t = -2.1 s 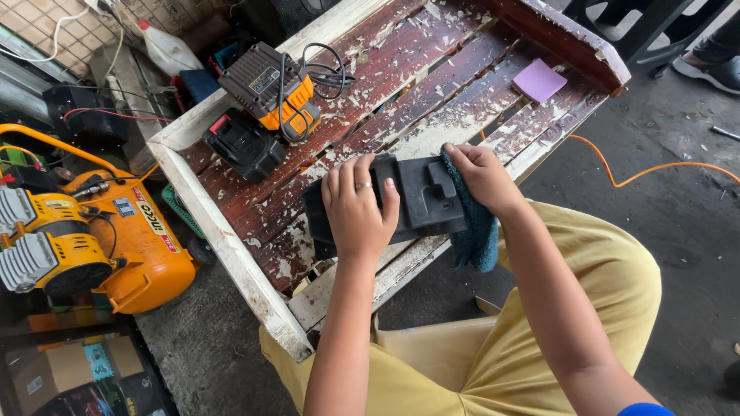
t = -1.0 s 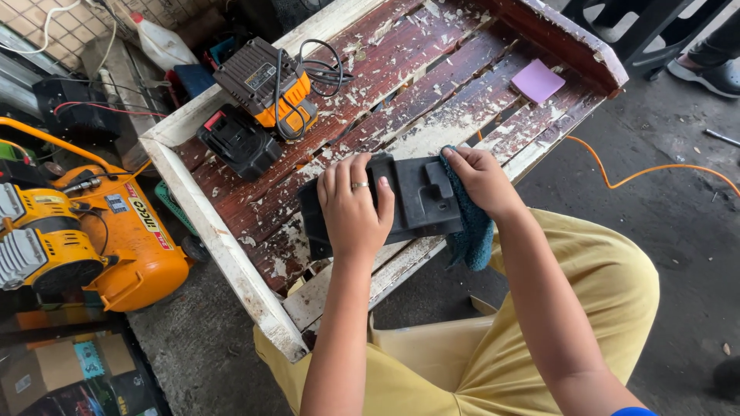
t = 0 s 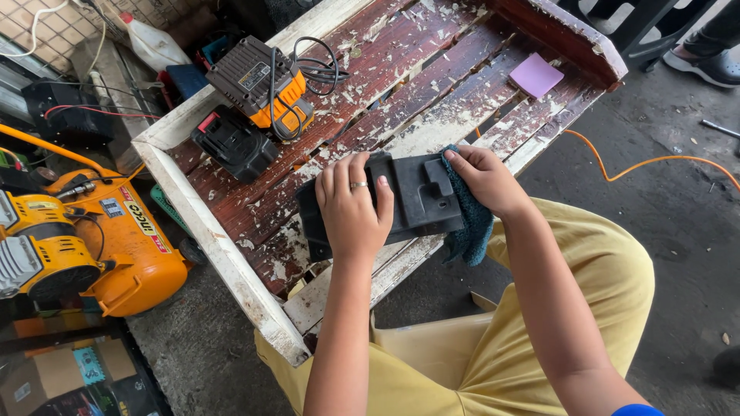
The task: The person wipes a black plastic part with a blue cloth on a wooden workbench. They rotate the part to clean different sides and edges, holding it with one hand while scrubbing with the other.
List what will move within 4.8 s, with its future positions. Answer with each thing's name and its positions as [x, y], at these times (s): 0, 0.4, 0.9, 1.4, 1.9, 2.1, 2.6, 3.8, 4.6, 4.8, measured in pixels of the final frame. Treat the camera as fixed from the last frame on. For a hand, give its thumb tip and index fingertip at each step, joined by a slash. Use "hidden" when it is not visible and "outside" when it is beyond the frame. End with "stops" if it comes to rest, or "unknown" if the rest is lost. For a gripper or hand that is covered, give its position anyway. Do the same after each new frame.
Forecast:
right hand: [451, 155]/[437, 164] [451, 155]/[438, 167] [442, 151]/[436, 160] [446, 173]/[431, 157] [444, 157]/[437, 162] [441, 151]/[432, 161] [433, 153]/[427, 162] [441, 151]/[423, 157] [435, 159]/[427, 156] [429, 159]/[422, 156]

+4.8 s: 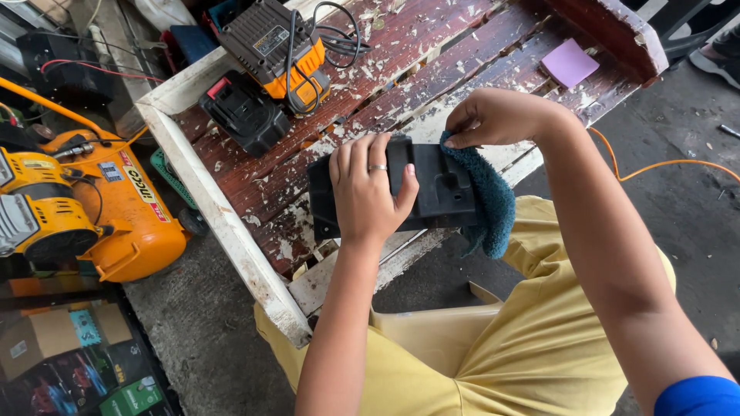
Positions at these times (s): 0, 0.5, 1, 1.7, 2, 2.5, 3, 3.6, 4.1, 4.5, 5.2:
blue cloth: [493, 200] [493, 199] [493, 198] [493, 195] [492, 195] [470, 182] [479, 233] [516, 199] [480, 169] [466, 191] [480, 223]
right hand: [453, 147]/[445, 143] [475, 151]/[458, 145] [454, 142]/[453, 145] [496, 150]/[481, 151] [492, 148]/[478, 144] [468, 162]/[460, 141] [485, 198]/[475, 190] [537, 150]/[532, 147] [444, 170]/[441, 146] [446, 194]/[443, 172] [437, 125]/[445, 138]

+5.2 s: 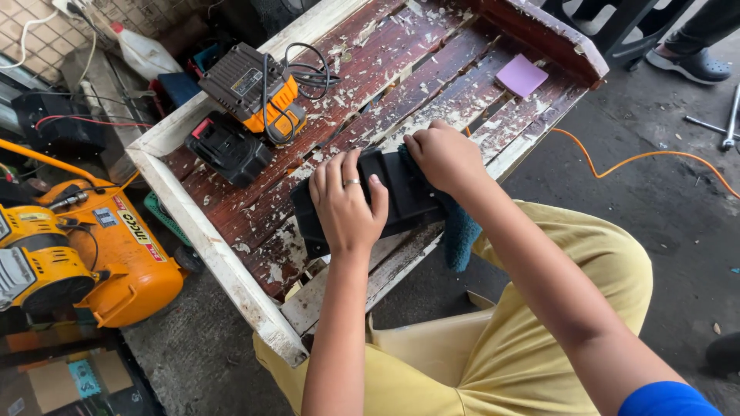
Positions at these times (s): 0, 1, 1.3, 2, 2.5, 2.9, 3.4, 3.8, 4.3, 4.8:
blue cloth: [457, 225] [461, 192] [428, 181] [451, 182] [455, 186] [452, 186] [463, 190] [433, 181] [448, 196] [473, 210]
left hand: [374, 174]/[359, 148] [373, 172]/[358, 156] [375, 174]/[358, 159] [370, 170]/[358, 163] [375, 168]/[360, 160] [367, 165]/[359, 161] [371, 167]/[361, 160] stops
right hand: [407, 138]/[416, 150] [389, 219]/[407, 174] [399, 234]/[409, 187] [387, 206]/[399, 167] [386, 184]/[404, 158] [385, 226]/[406, 181] [384, 180]/[405, 155] [416, 205]/[419, 172] [411, 187]/[413, 173] [411, 176]/[414, 174]

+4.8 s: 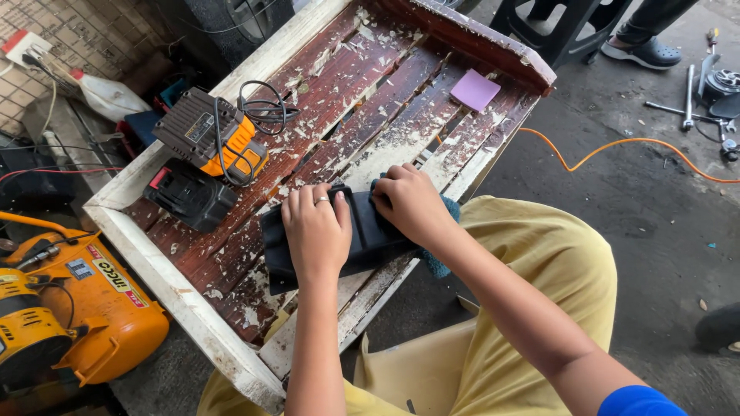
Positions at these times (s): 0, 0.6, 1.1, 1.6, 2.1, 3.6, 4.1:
blue cloth: [441, 224] [439, 240] [431, 245] [426, 243] [432, 249] [391, 200] [399, 208]
right hand: [377, 198]/[380, 196] [376, 202]/[382, 197] [379, 187]/[382, 186] [395, 184]/[400, 183] [383, 185]/[387, 182] [384, 221]/[387, 210] [379, 216]/[387, 215]

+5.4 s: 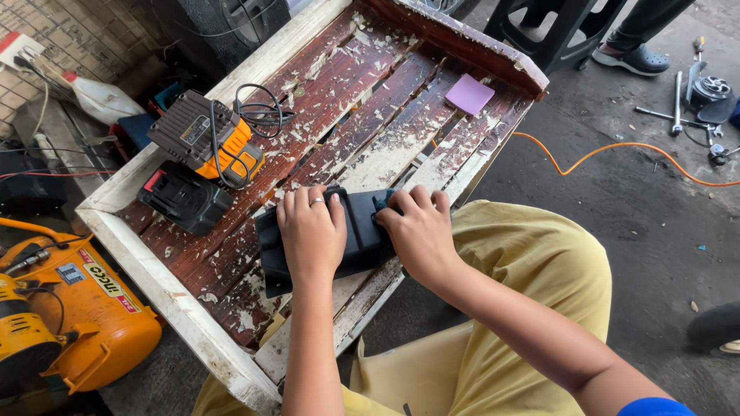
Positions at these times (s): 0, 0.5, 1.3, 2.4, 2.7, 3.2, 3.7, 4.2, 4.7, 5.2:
blue cloth: [386, 203] [441, 220] [399, 225] [389, 221] [433, 209] [407, 206] [405, 205] [400, 214] [402, 211] [410, 223]
right hand: [375, 218]/[384, 220] [380, 209]/[384, 211] [386, 237]/[390, 230] [384, 249]/[390, 250] [460, 160]/[451, 161] [382, 236]/[381, 224] [378, 227]/[376, 221] [380, 213]/[375, 217] [377, 234]/[374, 222] [380, 224]/[376, 220]

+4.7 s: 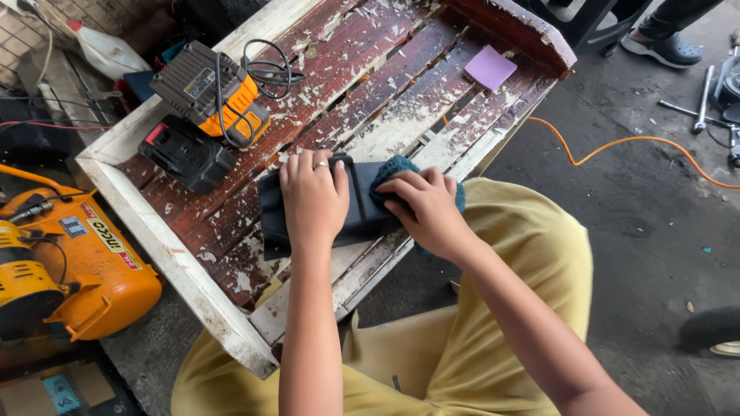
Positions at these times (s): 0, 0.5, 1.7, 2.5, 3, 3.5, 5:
blue cloth: [410, 183] [419, 195] [395, 191] [397, 202] [398, 191] [440, 211] [440, 205]
right hand: [384, 204]/[380, 192] [387, 194]/[383, 190] [387, 204]/[384, 199] [397, 207]/[401, 210] [393, 203]/[385, 192] [465, 160]/[455, 156] [423, 151]/[408, 139]

